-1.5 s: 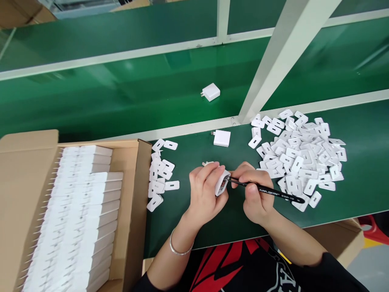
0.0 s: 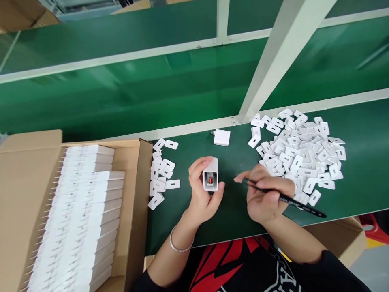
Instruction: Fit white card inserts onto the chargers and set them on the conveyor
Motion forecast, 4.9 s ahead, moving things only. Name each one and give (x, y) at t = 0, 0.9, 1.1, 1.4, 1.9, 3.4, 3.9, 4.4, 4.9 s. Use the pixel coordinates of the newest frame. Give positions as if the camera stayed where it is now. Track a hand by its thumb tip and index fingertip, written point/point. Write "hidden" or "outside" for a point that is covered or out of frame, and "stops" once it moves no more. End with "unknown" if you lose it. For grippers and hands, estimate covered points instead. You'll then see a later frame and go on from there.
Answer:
white charger: (210, 175) (202, 168) (206, 172) (204, 172) (202, 172) (216, 177) (219, 179) (212, 173) (117, 172)
black tweezers: (284, 198) (208, 164) stops
white slotted insert: hidden (256, 143) (249, 151) (225, 186) (222, 169) (217, 189) (221, 193) hidden hidden
left hand: (221, 181)/(210, 162) (207, 169)/(207, 156) (206, 175)/(212, 160) (193, 172)/(211, 160) (188, 169)/(208, 161) (212, 179)/(224, 169) (211, 183)/(227, 170) (200, 161)/(219, 152) (138, 161)/(122, 151)
right hand: (270, 189)/(254, 186) (252, 146)/(259, 134) (252, 144)/(254, 141) (237, 163)/(235, 156) (227, 165)/(227, 168) (221, 177)/(215, 168) (224, 179)/(216, 168) (217, 180)/(213, 157) (237, 148)/(237, 138)

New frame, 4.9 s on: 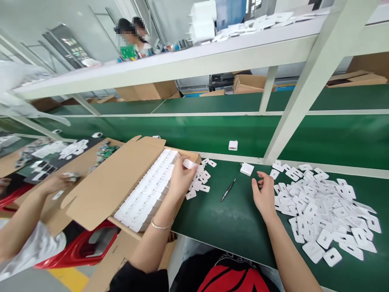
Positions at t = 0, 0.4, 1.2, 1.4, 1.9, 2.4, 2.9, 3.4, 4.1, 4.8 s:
white charger: (189, 165) (180, 159) (178, 156) stops
white charger: (247, 169) (247, 169) (247, 169) (248, 170) (248, 165) (232, 174) (238, 178) (239, 182) (239, 181) (229, 172)
white slotted insert: hidden hidden hidden hidden (263, 181) (262, 175) (242, 181) (241, 188) (239, 187) hidden
left hand: (196, 165)/(191, 158) (185, 160)/(181, 158) (220, 159)/(217, 152) (251, 177)/(248, 166) (250, 168)/(250, 165) (224, 167)/(239, 171) (234, 176)/(241, 175) (240, 184)/(246, 180) (233, 180)/(245, 177) (230, 171)/(229, 164)
right hand: (253, 178)/(256, 172) (261, 181)/(266, 174) (261, 182)/(260, 179) (261, 181)/(264, 178) (263, 180)/(263, 178) (265, 175)/(263, 176) (246, 179)/(247, 179) (244, 181)/(240, 177) (242, 182)/(240, 180) (255, 180)/(253, 170)

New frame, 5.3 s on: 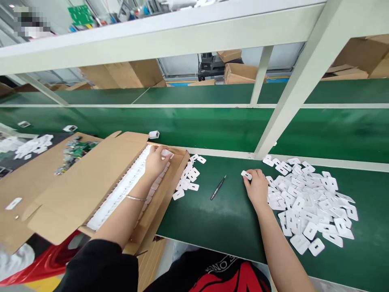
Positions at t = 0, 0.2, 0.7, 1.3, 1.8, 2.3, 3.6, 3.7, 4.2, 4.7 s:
white slotted insert: (246, 174) (246, 174) (246, 176) (248, 173) (251, 186) (233, 191) hidden hidden hidden hidden
white charger: (154, 135) (154, 135) (154, 135) (205, 126) (229, 172) (231, 182) (230, 182) (228, 182) (218, 187) (172, 153)
left hand: (170, 154)/(167, 149) (171, 156)/(168, 153) (169, 142)/(163, 139) (198, 130)/(198, 133) (224, 171)/(236, 176) (230, 185)/(240, 187) (224, 177)/(234, 176) (222, 178)/(232, 172) (217, 185)/(222, 177) (177, 155)/(172, 148)
right hand: (246, 175)/(246, 173) (246, 174)/(246, 173) (247, 176)/(247, 170) (247, 173)/(247, 172) (249, 189)/(250, 179) (232, 194)/(230, 181) (232, 192)/(230, 176) (229, 191)/(228, 175) (220, 197)/(221, 175) (229, 182)/(229, 172)

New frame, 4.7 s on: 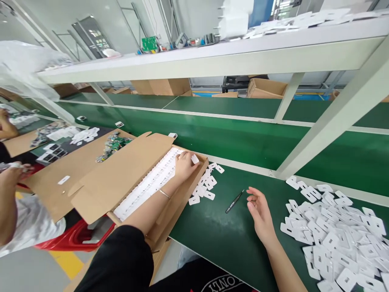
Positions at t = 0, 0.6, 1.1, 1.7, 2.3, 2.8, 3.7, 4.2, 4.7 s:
white charger: (173, 136) (173, 136) (173, 136) (173, 136) (173, 136) (173, 136) (258, 153) (264, 161) (236, 182)
small pile of white inserts: (205, 182) (205, 182) (205, 182) (205, 182) (207, 186) (217, 188) (214, 180) stops
left hand: (197, 162)/(193, 155) (193, 159)/(182, 148) (190, 169)/(192, 158) (195, 183)/(197, 174) (212, 201)/(206, 183) (227, 201)/(222, 180) (261, 160)/(259, 147) (255, 159)/(262, 158) (225, 181)/(241, 183)
right hand: (249, 200)/(248, 189) (247, 199)/(246, 192) (245, 200)/(246, 193) (224, 214)/(220, 208) (210, 172)/(210, 165) (231, 179)/(226, 175) (277, 192)/(293, 186) (279, 195)/(283, 189) (274, 195)/(273, 190)

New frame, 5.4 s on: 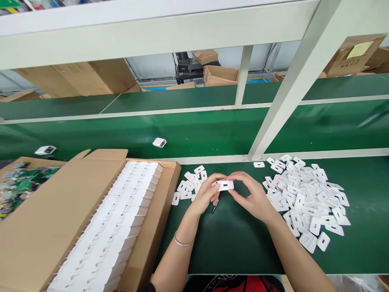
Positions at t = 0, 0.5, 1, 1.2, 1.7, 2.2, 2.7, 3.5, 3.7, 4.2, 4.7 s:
white charger: (222, 186) (227, 187) (230, 184) (228, 185) (228, 187) (232, 188) (174, 253) outside outside outside hidden
white slotted insert: (226, 185) (228, 190) (229, 188) (227, 188) (228, 187) (236, 187) hidden hidden hidden hidden hidden
cardboard box of chargers: (115, 227) (115, 227) (115, 227) (115, 227) (115, 227) (115, 227) (115, 227) (115, 227) (115, 227) (115, 227) (108, 238)
small pile of white inserts: (190, 185) (190, 185) (190, 185) (190, 185) (190, 185) (190, 185) (190, 185) (190, 185) (187, 186) (198, 179) (215, 176)
left hand: (220, 182)/(227, 179) (227, 190)/(232, 181) (226, 183)/(231, 177) (226, 183)/(231, 180) (224, 183)/(233, 181) (217, 176)/(228, 169) (184, 215)/(181, 195) (124, 271)/(130, 267) (124, 270)/(128, 270) (118, 287)/(129, 273) (133, 279)/(143, 271)
right hand: (231, 188)/(227, 181) (233, 178)/(223, 181) (233, 179)/(229, 179) (229, 180)/(226, 179) (228, 183)/(226, 180) (239, 182)/(230, 176) (222, 194)/(215, 179) (206, 196)/(203, 187) (190, 202)/(187, 182) (185, 188)/(183, 179) (202, 172)/(204, 158)

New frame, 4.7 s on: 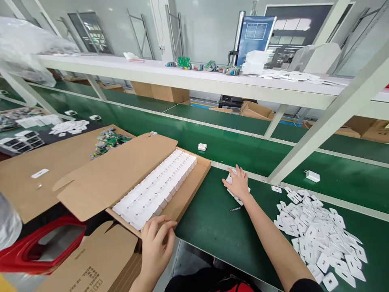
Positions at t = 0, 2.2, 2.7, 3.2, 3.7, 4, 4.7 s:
white charger: (154, 133) (154, 133) (154, 133) (154, 133) (154, 133) (232, 157) (205, 202)
cardboard box of chargers: (161, 193) (168, 176) (165, 179) (159, 181) stops
right hand: (224, 179)/(228, 169) (192, 204)/(197, 198) (189, 211)/(195, 204) (179, 231)/(181, 215) (255, 193)/(248, 190) (276, 197)/(275, 190) (224, 183)/(231, 174)

